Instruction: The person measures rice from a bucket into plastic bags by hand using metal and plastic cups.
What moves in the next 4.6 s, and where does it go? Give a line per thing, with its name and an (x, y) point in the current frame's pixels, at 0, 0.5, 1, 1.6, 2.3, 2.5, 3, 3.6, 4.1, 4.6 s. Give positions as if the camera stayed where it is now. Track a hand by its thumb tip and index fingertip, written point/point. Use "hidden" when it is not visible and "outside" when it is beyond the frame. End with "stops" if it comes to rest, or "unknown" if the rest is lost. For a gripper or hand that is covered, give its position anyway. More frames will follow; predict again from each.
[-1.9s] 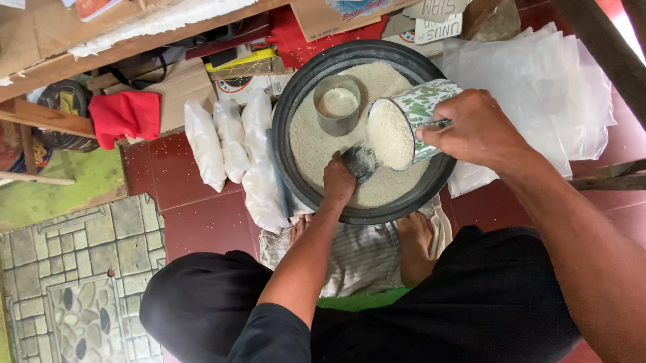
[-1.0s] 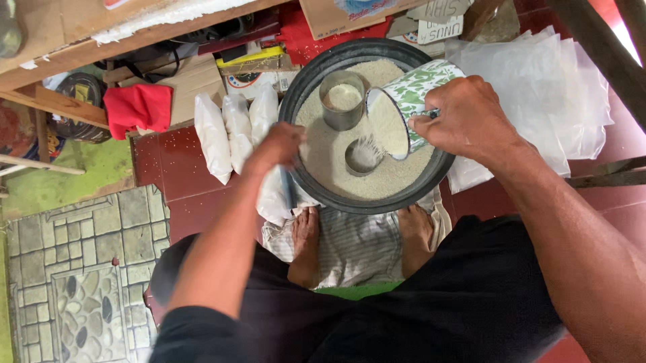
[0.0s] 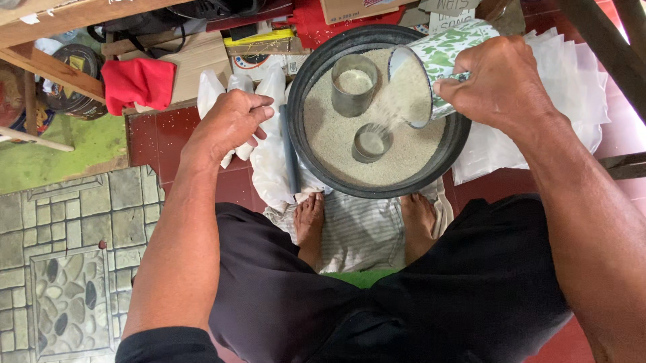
green and white enamel mug: (438, 69) (439, 67) (445, 65) (428, 72) (431, 69) (430, 72) (419, 76) (413, 78) (416, 75) (407, 80)
left hand: (269, 112)/(274, 103) (274, 107)/(276, 100) (276, 106)/(280, 97) (278, 106)/(281, 97) (277, 106)/(281, 99) (277, 105)/(281, 99) (288, 100)/(295, 91) (298, 97)/(305, 89) stops
right hand: (446, 84)/(476, 91) (444, 83)/(471, 88) (453, 81)/(473, 86) (443, 92)/(463, 94) (445, 81)/(470, 86) (444, 81)/(467, 85) (430, 90)/(457, 92) (433, 86)/(458, 99) (437, 80)/(463, 92) (423, 87)/(450, 99)

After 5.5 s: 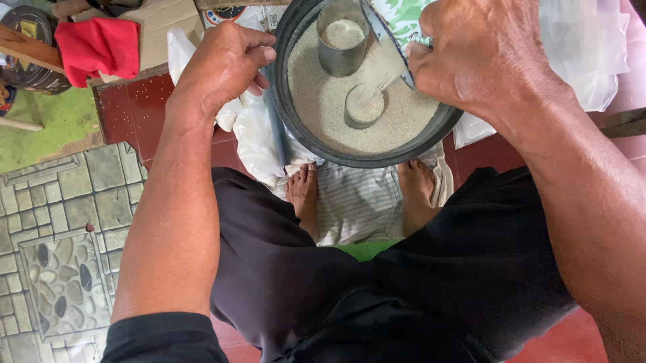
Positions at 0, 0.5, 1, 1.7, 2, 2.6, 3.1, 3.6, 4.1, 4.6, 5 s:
green and white enamel mug: (399, 26) (407, 25) (409, 17) (460, 10) (427, 22) (418, 21) (417, 33) stops
gray plastic pipe: (277, 123) (277, 123) (277, 123) (277, 123) (277, 123) (277, 123) (269, 110) (343, 77) (379, 80) (381, 84) (374, 104)
left hand: (269, 54)/(277, 44) (273, 54)/(280, 42) (269, 53)/(277, 41) (243, 64)/(249, 54) (230, 70)/(235, 62) (272, 138)/(271, 134) (279, 146)/(268, 144) (356, 119)/(346, 116) (336, 144)/(334, 129) (337, 160)/(342, 135) (339, 156)/(342, 143)
right hand: (415, 47)/(452, 58) (422, 51)/(455, 57) (423, 43)/(452, 44) outside/(498, 4) (446, 23)/(453, 32) (433, 45)/(443, 51) (453, 87)/(459, 83) (338, 115)/(339, 96) (399, 99)/(393, 77) (391, 99)/(383, 82) (386, 113)/(375, 98)

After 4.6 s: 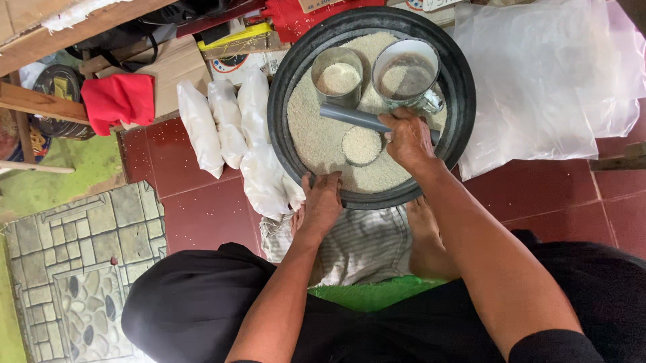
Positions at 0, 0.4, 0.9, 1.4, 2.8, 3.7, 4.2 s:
small dark gray plastic cup: (361, 146) (361, 146) (361, 146) (361, 146) (346, 136) (397, 48) (394, 31)
gray plastic pipe: (376, 122) (370, 142) (359, 150) (267, 141) (272, 159) stops
left hand: (336, 197)/(339, 173) (338, 192)/(341, 179) (346, 183)/(342, 182) (287, 146)/(275, 140) (328, 131)/(328, 120) (160, 43)/(169, 35) (165, 78)/(167, 77)
right hand: (386, 136)/(378, 120) (382, 150)/(371, 136) (380, 160)/(367, 144) (314, 155)/(309, 153) (335, 160)/(368, 112) (386, 32)/(408, 18) (385, 10)/outside

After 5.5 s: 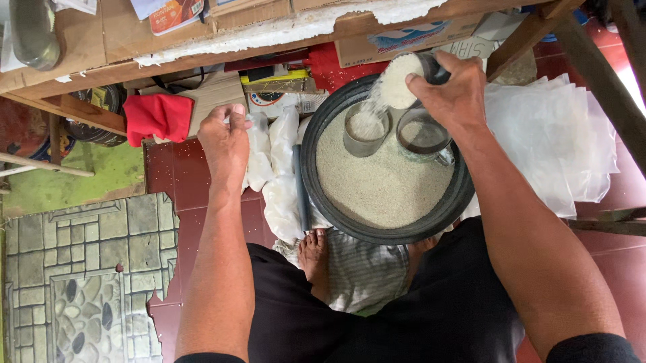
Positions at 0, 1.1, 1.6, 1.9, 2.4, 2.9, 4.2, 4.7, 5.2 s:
small dark gray plastic cup: (413, 79) (419, 73) (430, 68) (436, 62) (425, 62) (430, 55) (421, 53) (408, 57) (410, 65)
right hand: (411, 78)/(431, 54) (415, 75)/(438, 47) (418, 72)/(448, 43) (421, 69)/(453, 37) (407, 72)/(435, 36) (413, 70)/(441, 35) (403, 68)/(428, 16) (394, 76)/(412, 19) (396, 86)/(416, 51)

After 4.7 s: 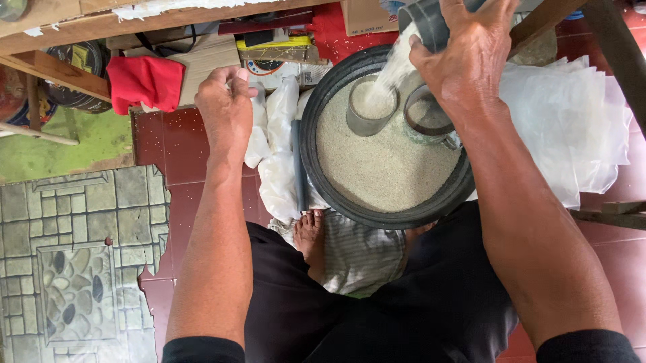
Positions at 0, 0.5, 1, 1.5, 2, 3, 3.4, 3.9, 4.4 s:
small dark gray plastic cup: (429, 23) (429, 33) (432, 34) (413, 27) (419, 19) (404, 23) (409, 22) (420, 20) (409, 162)
left hand: (239, 74)/(248, 76) (237, 73)/(245, 77) (237, 72)/(246, 76) (237, 70)/(244, 75) (237, 71)/(245, 76) (236, 67)/(239, 66) (233, 68)/(238, 69) (231, 72)/(237, 66) (223, 70)/(235, 78)
right hand: (410, 45)/outside (410, 57)/(438, 16) (414, 60)/(440, 12) (397, 48)/outside (410, 42)/outside (401, 48)/outside (400, 41)/outside (407, 33)/outside (407, 156)/(423, 139)

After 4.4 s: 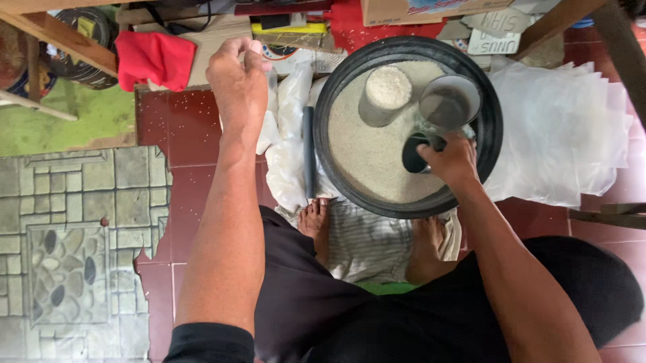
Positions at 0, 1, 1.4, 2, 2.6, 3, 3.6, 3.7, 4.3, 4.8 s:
small dark gray plastic cup: (422, 153) (443, 164) stops
gray plastic pipe: (309, 153) (309, 153) (309, 153) (307, 150) (356, 116) (375, 99) (388, 106) (333, 132) (306, 158) (306, 158)
left hand: (253, 42)/(263, 52) (266, 59)/(268, 58) (274, 52)/(280, 51) (253, 79)/(251, 72) (286, 60)/(279, 59) (285, 61)/(284, 58) (284, 57)/(282, 52) (285, 60)/(283, 56) (272, 59)/(273, 58) (273, 56)/(270, 55)
right hand: (420, 147)/(435, 132) (476, 134)/(481, 133) (350, 179)/(356, 173) (299, 179)/(313, 162) (352, 152)/(363, 131) (367, 127)/(378, 113) (371, 142)/(381, 133) (332, 170)/(335, 159) (367, 129)/(372, 124) (394, 107)/(393, 114)

